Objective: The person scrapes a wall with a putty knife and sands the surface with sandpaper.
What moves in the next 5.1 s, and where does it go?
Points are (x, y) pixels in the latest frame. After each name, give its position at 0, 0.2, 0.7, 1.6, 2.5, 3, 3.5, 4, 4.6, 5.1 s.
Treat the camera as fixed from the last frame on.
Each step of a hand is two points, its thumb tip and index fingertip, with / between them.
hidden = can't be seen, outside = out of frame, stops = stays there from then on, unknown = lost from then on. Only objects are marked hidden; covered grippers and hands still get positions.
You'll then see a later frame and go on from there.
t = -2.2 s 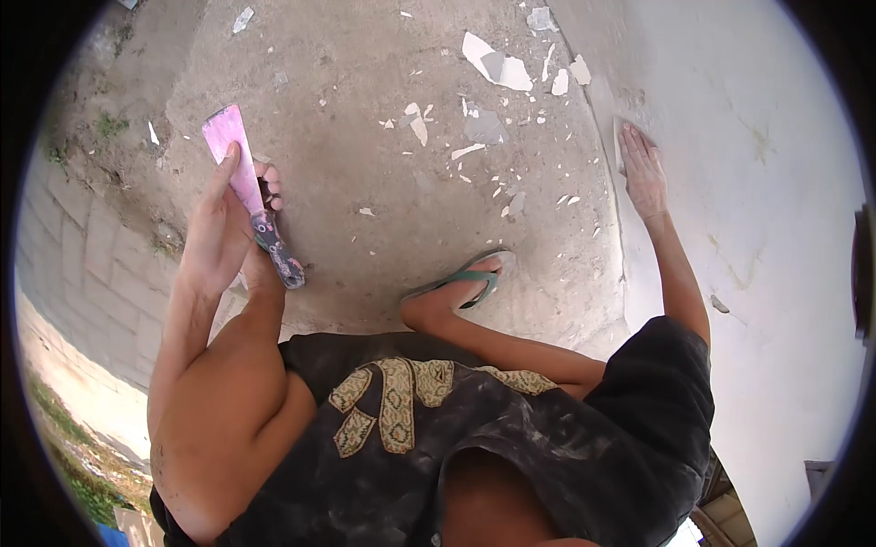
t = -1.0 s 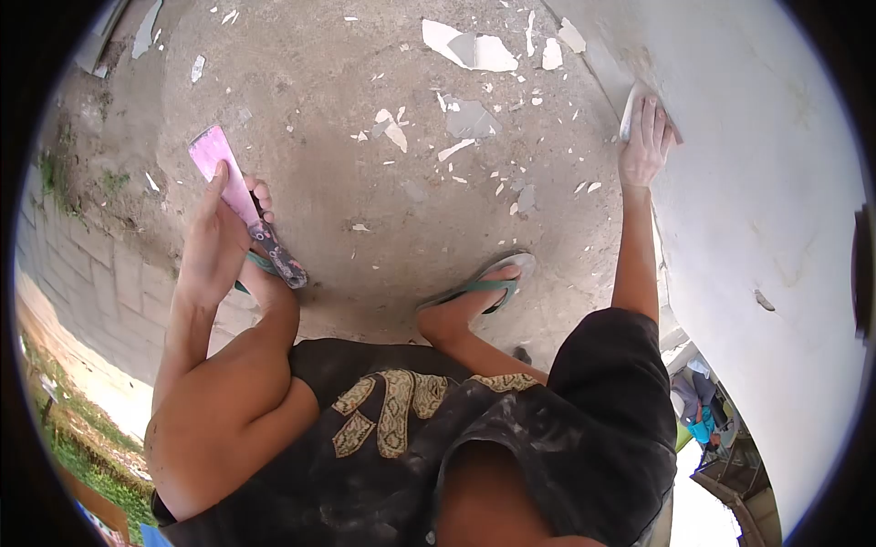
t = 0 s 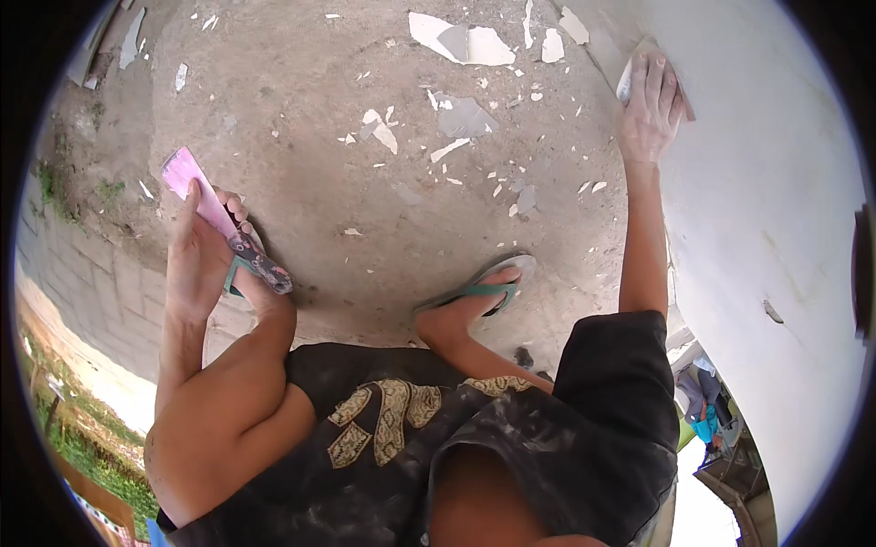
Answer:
pink putty knife: (223, 222) (217, 229) (228, 225) (232, 203) (241, 200) (228, 197) (261, 183) (255, 179) (246, 181) (244, 185)
reddish sandpaper sheet: (653, 81) (682, 150) (694, 148) (700, 162) (618, 29) (587, 9) (579, 4) (614, 21) (620, 7) (678, 43)
left hand: (191, 184)/(221, 201) (187, 189)/(213, 203) (197, 185)/(225, 202) (202, 159)/(228, 178) (216, 162)/(243, 176) (201, 158)/(226, 168) (243, 143)/(267, 159) (234, 139)/(261, 155) (226, 145)/(247, 157) (219, 144)/(245, 160)
right hand: (627, 93)/(637, 58) (658, 147)/(671, 121) (669, 139)/(686, 115) (679, 153)/(691, 128) (595, 52)/(589, 6) (559, 25)/outside (570, 32)/outside (588, 30)/outside (583, 15)/outside outside/(702, 18)

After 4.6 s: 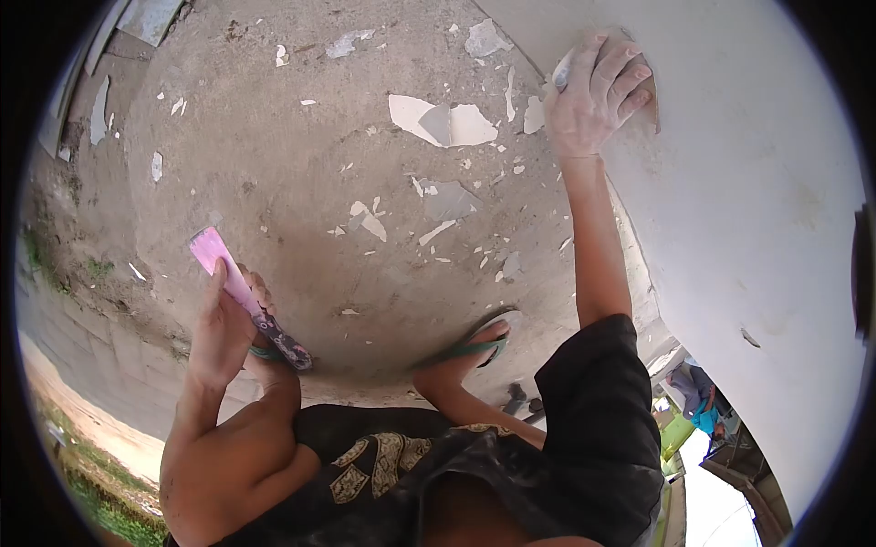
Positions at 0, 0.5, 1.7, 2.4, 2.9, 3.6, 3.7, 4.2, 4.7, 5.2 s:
reddish sandpaper sheet: (609, 77) (669, 126) (677, 161) (651, 220) (677, 160) (654, 205) (689, 169) (646, 149) (648, 181) (640, 144)
right hand: (569, 85)/(583, 40) (615, 56)/(699, 99) (704, 168)/(666, 174) (666, 232)/(644, 221) (695, 165)/(666, 181) (674, 193)/(656, 200) (705, 154)/(689, 181) (665, 140)/(641, 151) (664, 185)/(643, 176) (656, 153)/(638, 150)

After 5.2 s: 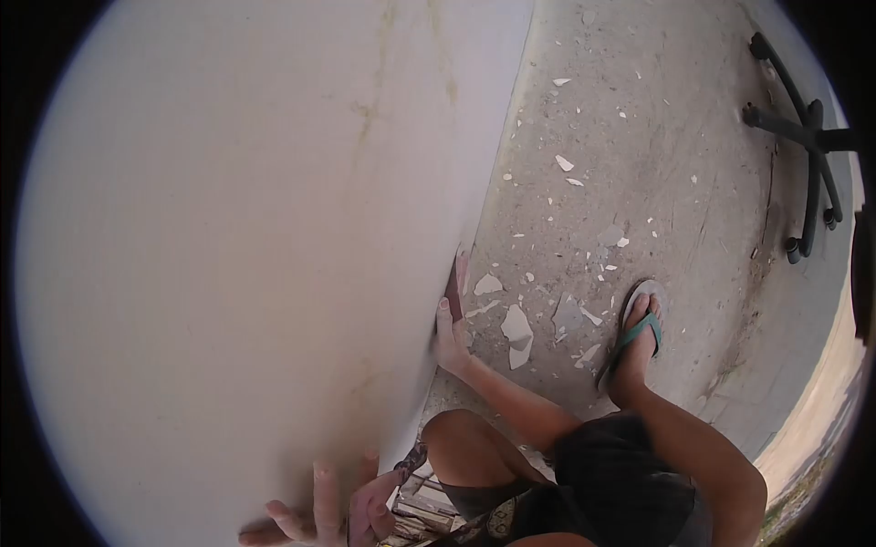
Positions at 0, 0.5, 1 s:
reddish sandpaper sheet: (454, 287) (446, 318) (449, 309)
right hand: (451, 284)/(455, 251) (434, 321)/(449, 280) (433, 328)/(451, 289)

